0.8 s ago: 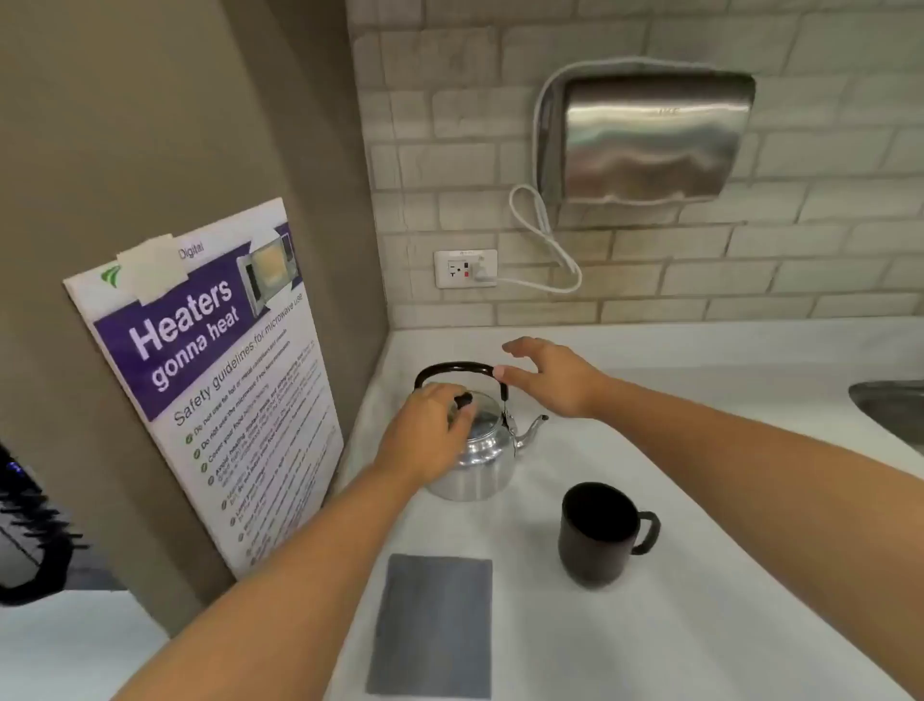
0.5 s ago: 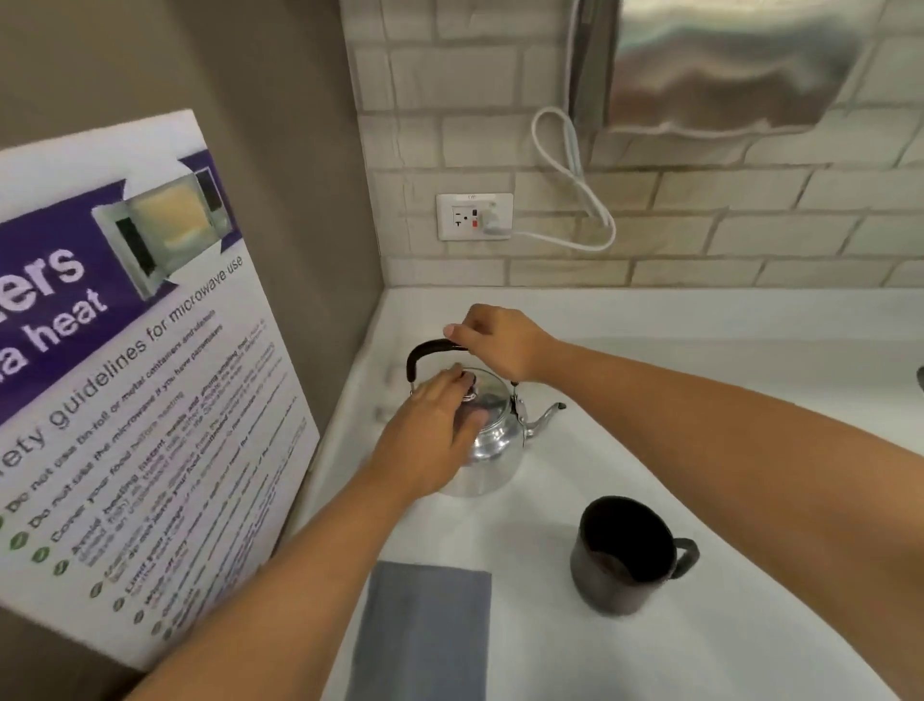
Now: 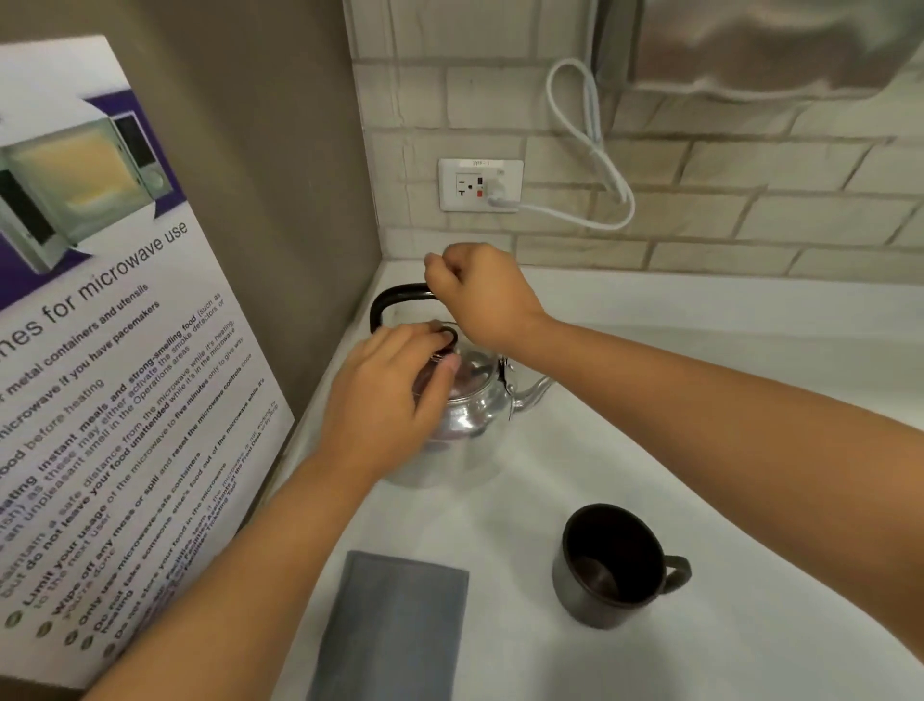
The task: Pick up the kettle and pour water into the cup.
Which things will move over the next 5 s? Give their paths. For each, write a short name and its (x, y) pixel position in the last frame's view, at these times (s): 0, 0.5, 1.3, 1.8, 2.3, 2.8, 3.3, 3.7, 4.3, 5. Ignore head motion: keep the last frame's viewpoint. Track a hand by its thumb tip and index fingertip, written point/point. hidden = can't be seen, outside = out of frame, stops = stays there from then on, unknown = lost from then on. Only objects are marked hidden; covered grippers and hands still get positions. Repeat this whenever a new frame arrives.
silver kettle with black handle: (450, 397) (421, 497) (414, 622) (441, 609) (462, 583) (450, 573) (452, 578) (448, 582) (465, 629) (449, 454)
left hand: (447, 354)/(449, 339) (360, 289)/(361, 381) (406, 380)/(373, 452) (473, 375)/(448, 421) (536, 369)/(521, 405) (544, 348)/(531, 375) (548, 330)/(536, 365) (539, 336)/(522, 373) (502, 363)/(469, 414) (413, 290)/(393, 317)
right hand: (430, 253)/(457, 294) (398, 295)/(423, 331) (676, 542)/(663, 577) (671, 533)/(667, 579) (674, 537)/(668, 576) (677, 540)/(672, 581) (679, 541)/(674, 581) (680, 543)/(673, 580) (676, 539)/(675, 590) (630, 366)/(614, 403)

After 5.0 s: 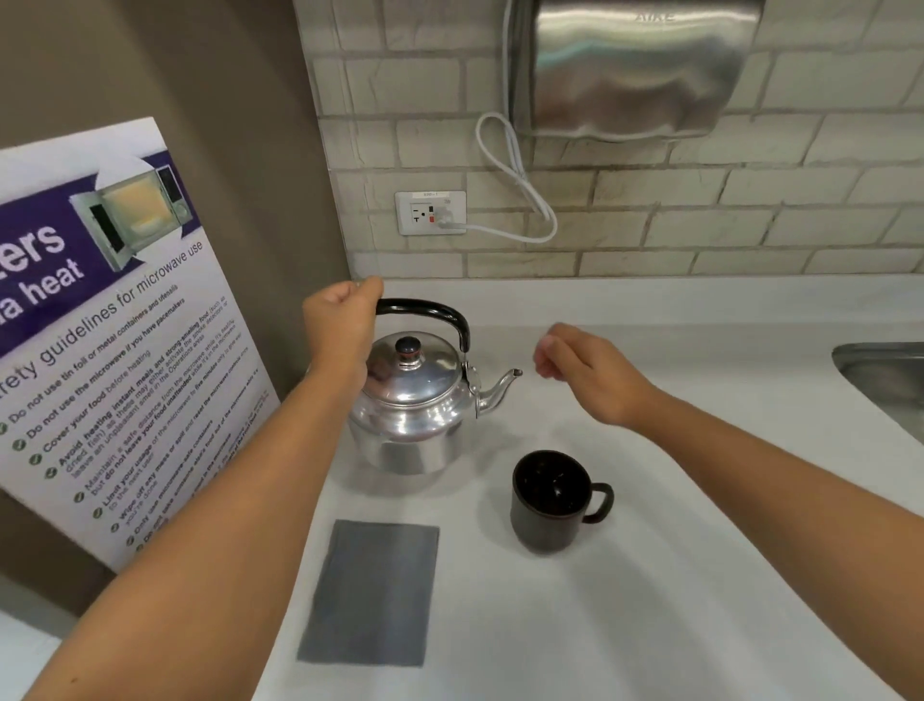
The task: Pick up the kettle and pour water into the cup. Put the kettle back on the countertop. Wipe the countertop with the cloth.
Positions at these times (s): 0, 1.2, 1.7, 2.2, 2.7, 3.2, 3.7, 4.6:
gray cloth: (372, 591) (372, 591) (372, 591) (372, 591) (449, 520) (528, 656) (683, 620) (550, 429)
left hand: (377, 290)/(362, 309) (392, 311)/(377, 343) (397, 311)/(374, 338) (414, 453)/(407, 465) (487, 518)/(483, 477) (576, 684)/(578, 608) (581, 634)/(586, 625) (477, 510)/(455, 476)
right hand: (547, 336)/(540, 368) (434, 328)/(453, 354) (441, 327)/(459, 352) (530, 389)/(522, 371) (624, 563)/(622, 513) (637, 565)/(632, 519) (659, 618)/(634, 551) (531, 447)/(514, 412)

